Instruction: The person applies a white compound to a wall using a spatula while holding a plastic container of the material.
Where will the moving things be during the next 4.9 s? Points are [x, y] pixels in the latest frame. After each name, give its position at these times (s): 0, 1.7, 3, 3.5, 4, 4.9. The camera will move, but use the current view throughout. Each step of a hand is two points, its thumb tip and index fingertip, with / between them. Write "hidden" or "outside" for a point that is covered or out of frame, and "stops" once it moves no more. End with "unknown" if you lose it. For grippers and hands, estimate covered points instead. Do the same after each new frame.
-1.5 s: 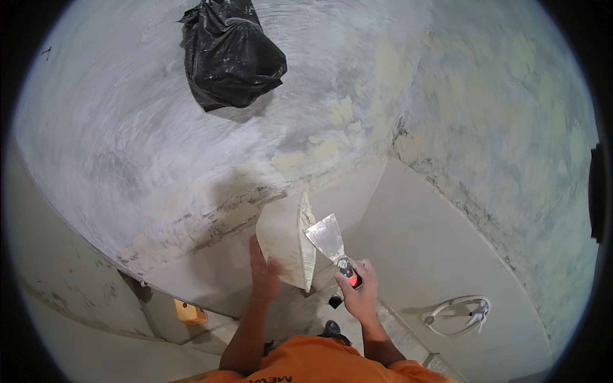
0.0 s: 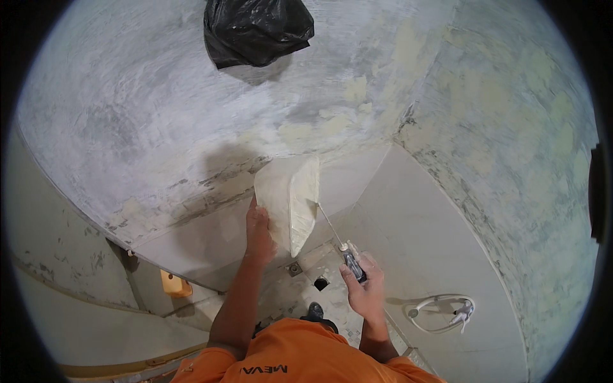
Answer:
white plastic tub: [289, 202] [300, 206] [298, 202] [278, 180] [219, 177] [208, 184]
metal putty knife: [339, 241] [322, 246] [345, 262] [371, 142] [295, 138] [332, 113]
left hand: [259, 205]/[266, 194] [270, 205]/[286, 195] [266, 197]/[286, 192] [246, 182]/[265, 166] [197, 196]/[202, 176] [196, 209]/[184, 184]
right hand: [346, 268]/[349, 256] [351, 274]/[344, 254] [364, 286]/[356, 277] [379, 172]/[373, 158] [287, 166]/[302, 142] [330, 141]/[340, 121]

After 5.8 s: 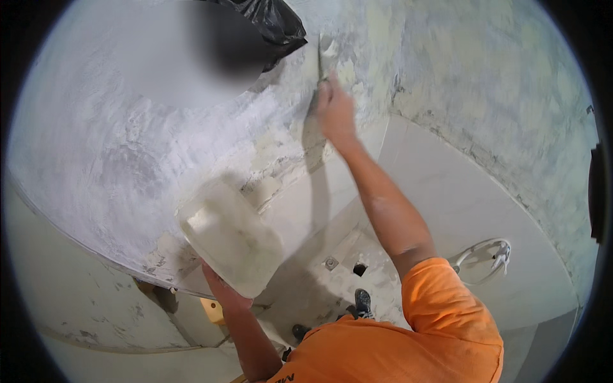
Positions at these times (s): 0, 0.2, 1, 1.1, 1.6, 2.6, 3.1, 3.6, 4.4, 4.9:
white plastic tub: [231, 237] [226, 241] [259, 251] [260, 251] [258, 245] [244, 277] [262, 265] [241, 272] [228, 265] [194, 276]
metal putty knife: [328, 65] [297, 164] [314, 172] [321, 121] [298, 177] [326, 245] [308, 278] [331, 272] [297, 186] [252, 128]
left hand: [212, 257]/[210, 234] [207, 266]/[206, 243] [254, 275]/[242, 256] [268, 272]/[239, 260] [249, 273]/[245, 253] [232, 309]/[230, 280] [253, 299]/[238, 280] [222, 297]/[222, 273] [208, 297]/[214, 266] [178, 302]/[181, 271]
right hand: [321, 95]/[329, 80] [298, 185]/[305, 164] [323, 195]/[321, 174] [331, 153]/[331, 132] [312, 209]/[310, 181] [358, 253]/[333, 241] [349, 279]/[323, 271] [361, 259]/[338, 260] [317, 192]/[313, 191] [273, 130]/[301, 134]

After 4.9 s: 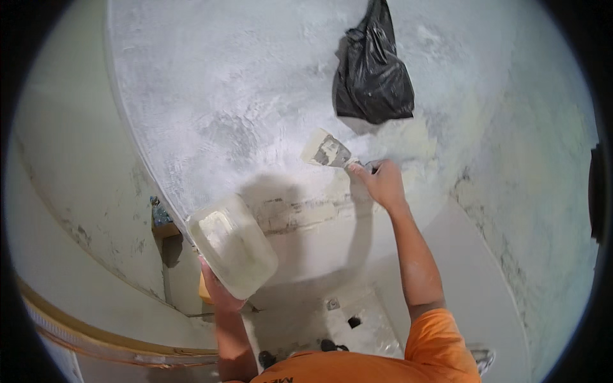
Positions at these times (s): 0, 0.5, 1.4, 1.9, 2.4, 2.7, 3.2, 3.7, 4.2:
white plastic tub: [233, 246] [230, 214] [215, 208] [203, 220] [177, 219] [172, 219] [181, 222] [191, 218] [216, 225]
metal putty knife: [340, 158] [352, 165] [316, 154] [331, 218] [279, 163] [309, 224] [253, 142] [333, 202] [316, 204]
left hand: [206, 257]/[223, 236] [202, 228]/[215, 208] [180, 222]/[197, 200] [172, 233]/[187, 214] [154, 233]/[163, 212] [145, 239]/[157, 216] [148, 234]/[171, 214] [166, 228]/[182, 210] [187, 232]/[204, 215]
right hand: [356, 168]/[375, 182] [364, 180]/[373, 206] [321, 176]/[315, 201] [334, 232]/[325, 251] [283, 182]/[290, 206] [319, 233]/[322, 252] [269, 166]/[286, 193] [338, 223]/[333, 243] [320, 221]/[327, 240]

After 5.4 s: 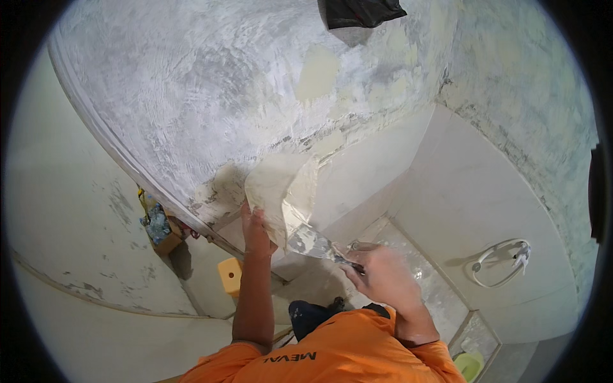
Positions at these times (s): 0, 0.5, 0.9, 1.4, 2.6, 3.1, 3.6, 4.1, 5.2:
white plastic tub: [283, 196] [244, 184] [189, 199] [172, 218] [195, 204] [237, 197] [250, 185] [209, 183] [322, 189]
metal putty knife: [321, 248] [352, 212] [318, 205] [300, 140] [294, 124] [357, 192] [353, 106] [347, 119] [388, 206]
left hand: [257, 205]/[254, 187] [211, 196]/[221, 173] [162, 230]/[165, 198] [149, 249]/[149, 225] [165, 227]/[170, 200] [201, 211]/[217, 185] [208, 197]/[227, 174] [174, 210]/[188, 181] [285, 198]/[307, 180]
right hand: [350, 267]/[345, 249] [370, 227]/[354, 240] [335, 217]/[331, 220] [306, 155]/[315, 173] [306, 142]/[317, 166] [364, 202]/[367, 218] [350, 125]/[343, 141] [345, 138]/[337, 164] [399, 223]/[373, 241]

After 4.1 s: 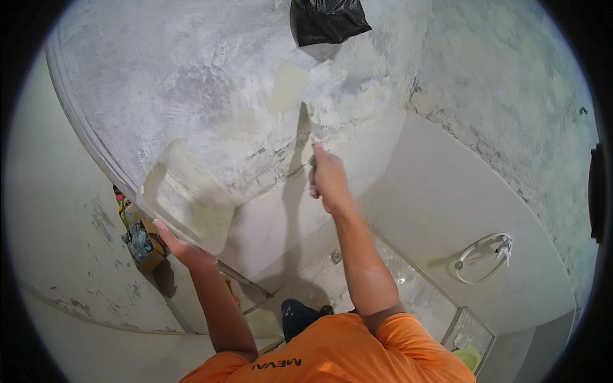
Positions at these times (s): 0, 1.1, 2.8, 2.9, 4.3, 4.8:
white plastic tub: [187, 197] [293, 199] [255, 201] [255, 200] [255, 213] [296, 227]
metal putty knife: [313, 132] [356, 210] [339, 223] [337, 225] [316, 229] [343, 217]
left hand: [155, 224]/[167, 197] [259, 210]/[279, 191] [222, 219]/[234, 201] [221, 220]/[232, 202] [234, 238]/[226, 222] [276, 233]/[274, 218]
right hand: [312, 150]/[306, 175] [368, 225]/[345, 244] [346, 246]/[346, 247] [344, 248]/[344, 249] [322, 257]/[325, 254] [344, 244]/[347, 242]

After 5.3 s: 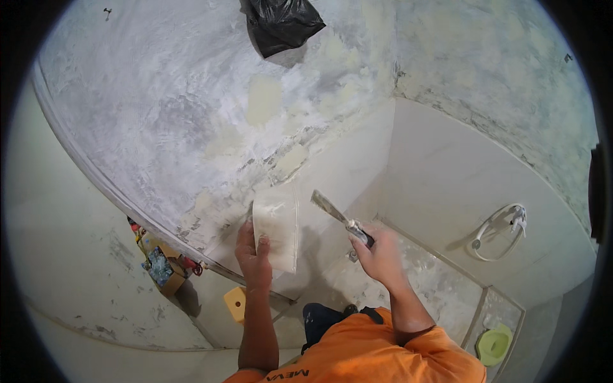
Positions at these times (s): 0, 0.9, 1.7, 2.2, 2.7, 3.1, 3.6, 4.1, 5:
white plastic tub: [276, 230] [271, 221] [291, 214] [289, 211] [277, 211] [248, 216] [171, 248] [162, 258] [161, 287]
metal putty knife: [341, 217] [339, 236] [310, 244] [327, 250] [359, 228] [327, 217] [202, 163] [184, 126] [167, 132]
left hand: [266, 235]/[255, 219] [241, 232]/[254, 218] [262, 224]/[274, 209] [260, 220]/[276, 209] [244, 217]/[265, 200] [213, 232]/[232, 210] [151, 275]/[150, 246] [148, 287]/[144, 260] [141, 315]/[141, 283]
right hand: [355, 240]/[356, 226] [348, 245]/[346, 229] [337, 267]/[325, 247] [360, 270]/[347, 253] [384, 250]/[376, 244] [348, 235]/[340, 240] [224, 157]/[232, 144] [203, 108]/[222, 74] [177, 109]/[191, 83]

